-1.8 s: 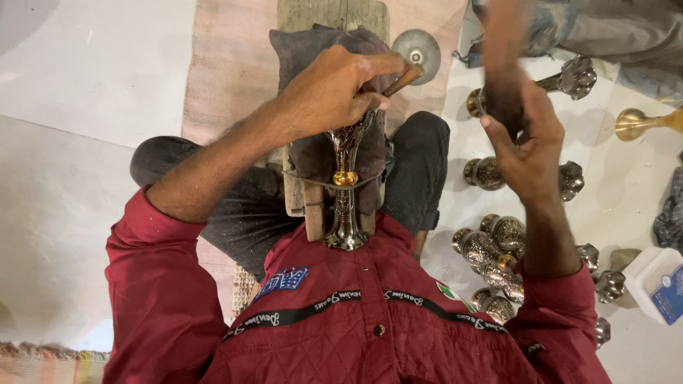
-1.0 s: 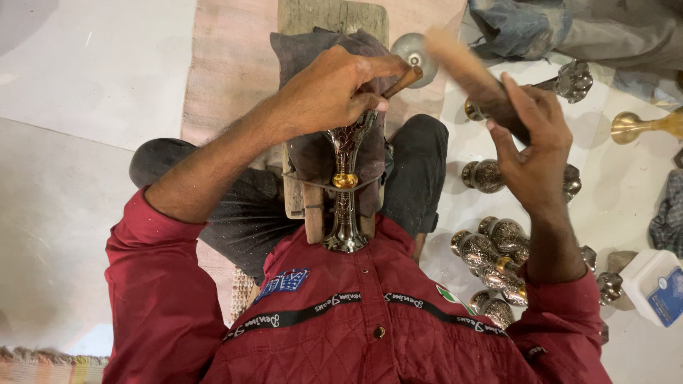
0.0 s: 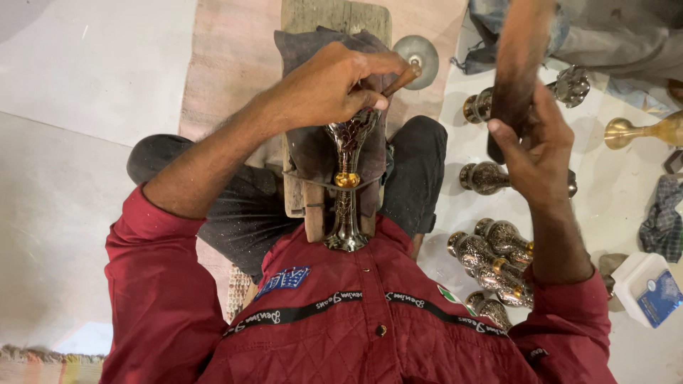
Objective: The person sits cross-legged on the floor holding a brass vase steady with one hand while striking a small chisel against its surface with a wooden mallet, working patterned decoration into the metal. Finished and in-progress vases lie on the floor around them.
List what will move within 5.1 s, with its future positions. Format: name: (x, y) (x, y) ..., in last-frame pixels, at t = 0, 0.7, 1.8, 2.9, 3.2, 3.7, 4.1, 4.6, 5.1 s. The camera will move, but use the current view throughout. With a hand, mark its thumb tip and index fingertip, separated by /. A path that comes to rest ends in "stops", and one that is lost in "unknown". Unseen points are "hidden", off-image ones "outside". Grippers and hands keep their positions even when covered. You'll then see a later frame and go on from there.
flat wooden mallet stick: (518, 69) (518, 61) (528, 56) (516, 51) (506, 48) (511, 48) (460, 57) (455, 61) (494, 44)
small chisel with red band: (396, 84) (391, 84) (387, 87) (381, 85) (380, 85) (373, 86) stops
left hand: (384, 105)/(409, 69) (380, 105)/(402, 69) (374, 107)/(397, 68) (372, 104)/(392, 70) (372, 102)/(392, 66) (368, 105)/(385, 66) (367, 103)/(384, 65) (366, 106)/(373, 84) (363, 104)/(379, 67)
right hand: (493, 122)/(517, 72) (498, 112)/(526, 76) (504, 113)/(536, 55) (506, 103)/(538, 48) (492, 95)/(517, 42) (492, 92)/(527, 30) (493, 88)/(497, 35) (497, 96)/(490, 48) (496, 81)/(515, 15)

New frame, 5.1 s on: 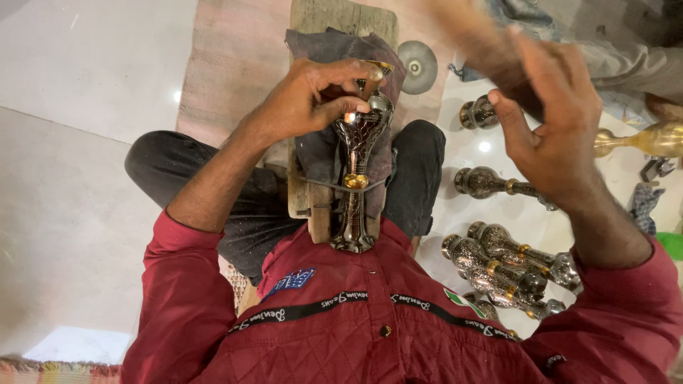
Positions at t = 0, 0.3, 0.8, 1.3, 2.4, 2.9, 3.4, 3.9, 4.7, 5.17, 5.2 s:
flat wooden mallet stick: (496, 53) (451, 57) (451, 70) (452, 61) (482, 35) (433, 44) (439, 50) (426, 67) (307, 55) (348, 58) (373, 51)
small chisel with red band: (368, 90) (366, 91) (360, 94) (358, 90) (348, 89) (346, 88) (343, 90) (296, 77) (262, 129) (263, 120) (265, 119)
left hand: (362, 106)/(379, 71) (361, 106)/(376, 73) (357, 107)/(372, 77) (357, 105)/(360, 92) (347, 104)/(352, 86) (341, 105)/(344, 98) (344, 104)/(342, 101) (309, 77)/(299, 59) (272, 123)/(248, 103) (273, 117)/(253, 96) (275, 117)/(254, 96)
right hand: (496, 89)/(518, 26) (497, 99)/(494, 48) (513, 91)/(483, 57) (508, 81)/(470, 43) (503, 75)/(463, 33) (492, 68)/(460, 31) (499, 67)/(449, 34) (464, 105)/(460, 57) (336, 70)/(347, 57) (350, 70)/(359, 54) (350, 67)/(363, 53)

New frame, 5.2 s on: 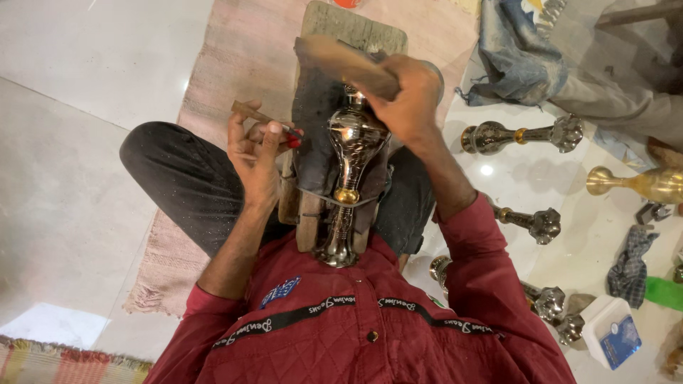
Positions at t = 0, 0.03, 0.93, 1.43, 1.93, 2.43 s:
flat wooden mallet stick: (357, 69) (383, 66) (456, 100) (502, 82) (504, 77) (514, 84)
small chisel with red band: (267, 121) (269, 119) (389, 90) stops
left hand: (277, 119)/(260, 96) (279, 119)/(261, 96) (384, 113)/(399, 72) (385, 109)/(399, 67) (383, 109)/(402, 67) (385, 111)/(407, 72)
right hand: (358, 82)/(370, 67) (358, 79)/(373, 66) (458, 151)/(468, 109) (488, 111)/(489, 77) (490, 111)/(502, 74) (496, 122)/(509, 78)

